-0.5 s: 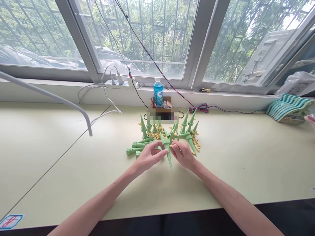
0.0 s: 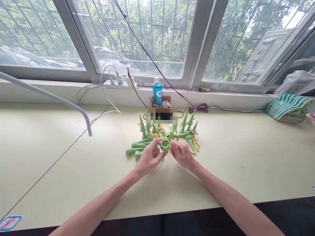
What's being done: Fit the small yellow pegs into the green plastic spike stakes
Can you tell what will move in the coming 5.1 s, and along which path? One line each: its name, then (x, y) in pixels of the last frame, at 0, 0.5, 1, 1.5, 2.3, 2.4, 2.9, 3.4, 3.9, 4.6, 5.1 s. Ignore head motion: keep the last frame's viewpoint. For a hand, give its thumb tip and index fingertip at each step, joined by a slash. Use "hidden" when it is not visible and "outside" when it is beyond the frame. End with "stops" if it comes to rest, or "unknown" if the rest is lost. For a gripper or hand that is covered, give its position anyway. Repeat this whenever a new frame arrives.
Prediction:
left hand: (168, 151)/(166, 144) (163, 142)/(161, 152) (165, 145)/(165, 151) (166, 147)/(166, 152) (169, 154)/(164, 152) (169, 155)/(166, 152) (162, 141)/(161, 150) (167, 149)/(163, 156) (170, 153)/(166, 148) (164, 145)/(165, 156) (168, 151)/(164, 154)
right hand: (172, 143)/(174, 155) (169, 148)/(170, 153) (169, 148)/(170, 152) (170, 150)/(169, 148) (172, 144)/(175, 154) (171, 143)/(176, 154) (173, 142)/(176, 151) (172, 145)/(173, 152) (172, 143)/(175, 154) (171, 147)/(171, 154) (169, 145)/(175, 155)

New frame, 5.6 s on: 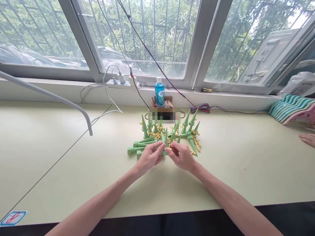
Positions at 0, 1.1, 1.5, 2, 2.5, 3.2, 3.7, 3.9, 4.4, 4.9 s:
green plastic spike stake: (166, 144) (167, 145) (165, 146) (170, 151) (170, 153) stops
yellow plastic valve peg: (169, 149) (169, 152) (170, 148) (175, 156) stops
tiny yellow peg: hidden hidden hidden hidden hidden hidden (200, 142) (198, 138) (181, 142) (178, 144)
left hand: (166, 145)/(170, 147) (167, 145)/(166, 157) (169, 148)/(167, 149) (172, 158)/(171, 158) (172, 159)/(171, 153) (172, 157)/(170, 155) (172, 158)/(171, 154) (172, 158)/(171, 155) (171, 157)/(169, 157) (172, 153)/(168, 150)
right hand: (167, 150)/(173, 154) (165, 152)/(174, 157) (173, 146)/(178, 154) (187, 133)/(186, 144) (193, 129)/(197, 137) (199, 140)/(200, 142) (203, 144)/(203, 145) (198, 140)/(200, 142) (181, 142)/(183, 145) (180, 141)/(180, 146)

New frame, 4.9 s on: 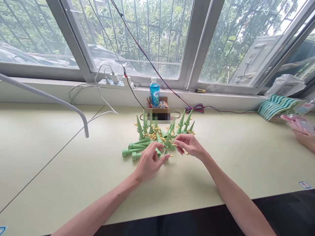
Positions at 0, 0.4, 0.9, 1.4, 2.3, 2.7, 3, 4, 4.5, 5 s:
green plastic spike stake: (166, 154) (166, 154) (166, 154) (166, 154) (164, 153) (156, 147) stops
yellow plastic valve peg: (170, 155) (170, 155) (170, 155) (170, 155) (169, 153) (161, 147) stops
tiny yellow peg: (173, 144) (168, 151) (166, 153) (168, 152) (169, 151) (168, 145) (168, 145) (164, 148) stops
left hand: (168, 154)/(164, 151) (167, 157)/(163, 158) (164, 155)/(165, 160) (163, 153)/(163, 159) (167, 157)/(164, 161) (159, 142)/(158, 149) stops
right hand: (175, 142)/(176, 146) (169, 153)/(170, 155) (169, 153)/(169, 155) (170, 152)/(172, 154) (171, 150)/(173, 151) (172, 144)/(172, 146) (171, 144)/(171, 146) (165, 150)/(164, 149) stops

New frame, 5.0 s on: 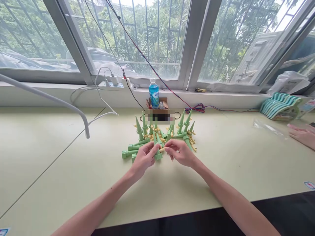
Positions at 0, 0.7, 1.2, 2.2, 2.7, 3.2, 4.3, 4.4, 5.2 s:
right hand: (165, 149)/(165, 151) (165, 149)/(164, 149) (166, 148)/(166, 152) (164, 152)/(165, 153) (166, 147)/(169, 157) (165, 150)/(168, 157) (165, 149)/(166, 154) (164, 152)/(165, 153) (163, 152)/(166, 156)

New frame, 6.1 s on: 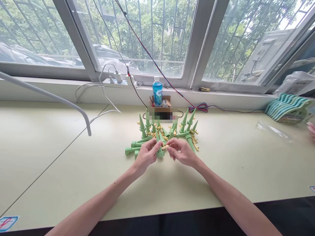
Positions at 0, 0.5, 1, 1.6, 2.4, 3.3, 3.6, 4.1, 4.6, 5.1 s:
left hand: (163, 142)/(160, 149) (165, 144)/(166, 149) (165, 144)/(164, 149) (165, 146)/(167, 149) (166, 148)/(166, 149) (166, 150)/(167, 150) (166, 150)/(166, 151) (166, 150)/(166, 153) (165, 149)/(166, 150) (164, 148)/(168, 148)
right hand: (167, 148)/(166, 148) (168, 148)/(171, 155) (167, 149)/(167, 150) (168, 149)/(172, 156) (168, 148)/(167, 149) (168, 147)/(168, 150) (168, 148)/(169, 151) (168, 148)/(170, 152) (168, 147)/(168, 151) (168, 148)/(167, 148)

